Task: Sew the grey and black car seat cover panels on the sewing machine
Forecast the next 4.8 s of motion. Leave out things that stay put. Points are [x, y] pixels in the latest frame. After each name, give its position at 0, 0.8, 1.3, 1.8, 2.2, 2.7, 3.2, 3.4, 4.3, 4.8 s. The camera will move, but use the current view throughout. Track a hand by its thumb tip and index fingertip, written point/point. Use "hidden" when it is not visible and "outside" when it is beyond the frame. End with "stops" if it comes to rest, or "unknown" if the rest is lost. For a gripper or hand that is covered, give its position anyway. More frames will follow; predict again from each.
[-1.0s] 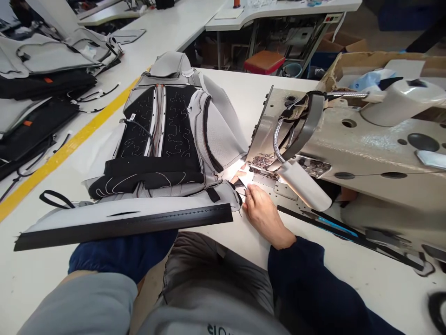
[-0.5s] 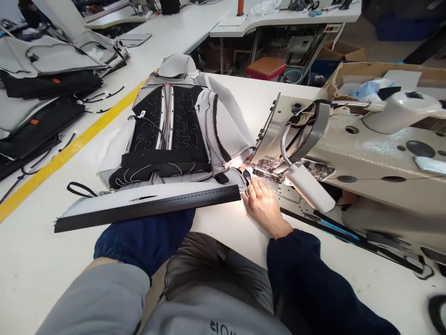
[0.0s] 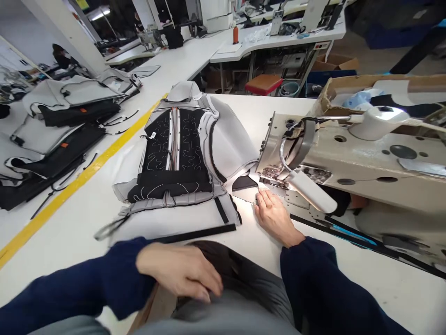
grey and black car seat cover: [181, 163] [184, 166] [171, 212] [147, 202] [130, 193] [124, 204] [119, 198] [128, 191] [141, 190] [145, 193]
left hand: [212, 282]/[221, 283] [177, 158]/[176, 156] [154, 220]/[153, 213] [96, 174]/[82, 181] [19, 168]/outside [124, 178]/[116, 187] [230, 181]/[232, 171] [233, 186]/[236, 174] [240, 190]/[241, 189] [251, 191]/[251, 188]

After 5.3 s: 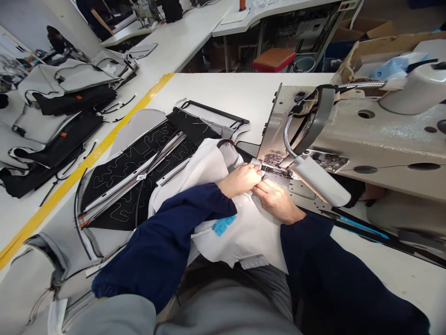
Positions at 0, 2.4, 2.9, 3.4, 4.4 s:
grey and black car seat cover: [143, 181] [134, 173] [148, 187] [160, 176] [161, 169]
left hand: [256, 178]/[258, 176] [194, 176]/[206, 134] [197, 236]/[190, 198] [258, 198]/[257, 198] [244, 177]/[249, 181]

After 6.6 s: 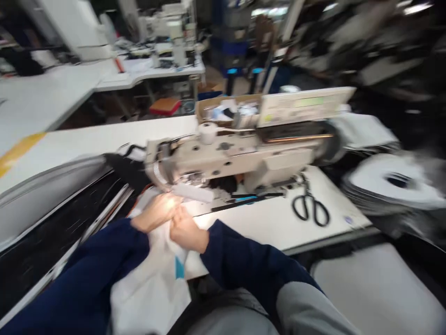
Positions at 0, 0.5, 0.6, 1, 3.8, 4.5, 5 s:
grey and black car seat cover: [91, 219] [178, 200] [160, 211] [86, 257] outside [17, 235] [1, 237]
right hand: [173, 226]/[172, 218] [177, 237]/[173, 235] unknown

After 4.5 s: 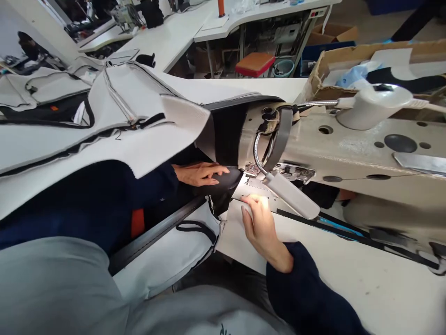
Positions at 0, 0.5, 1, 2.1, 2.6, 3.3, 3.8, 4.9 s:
grey and black car seat cover: [136, 154] [129, 151] [131, 171] [121, 167] [138, 166] [146, 174] [141, 177] [142, 175]
left hand: [217, 183]/[226, 177] [223, 167]/[239, 160] [218, 151]/[228, 140] [274, 209]/[273, 196] [208, 173]/[216, 171] [237, 190]/[242, 184] [234, 183]/[240, 185] [239, 184]/[244, 187]
right hand: [235, 219]/[225, 210] [228, 205]/[229, 208] [242, 228]/[239, 228] [242, 202]/[234, 203] [248, 204]/[239, 207] [251, 207]/[242, 197] [250, 200]/[244, 203] [259, 206]/[247, 198]

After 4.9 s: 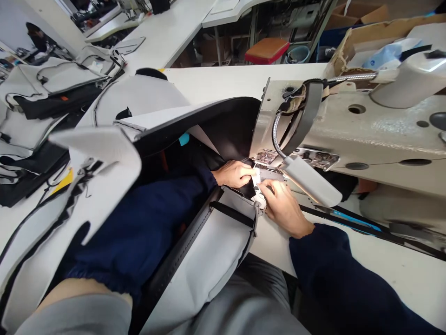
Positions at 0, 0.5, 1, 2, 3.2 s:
grey and black car seat cover: [150, 163] [154, 163] [151, 166] [165, 162] [172, 146]
right hand: [267, 196]/[256, 188] [263, 191]/[257, 198] [261, 205]/[252, 199] [252, 211]/[244, 194] [230, 205]/[236, 182]

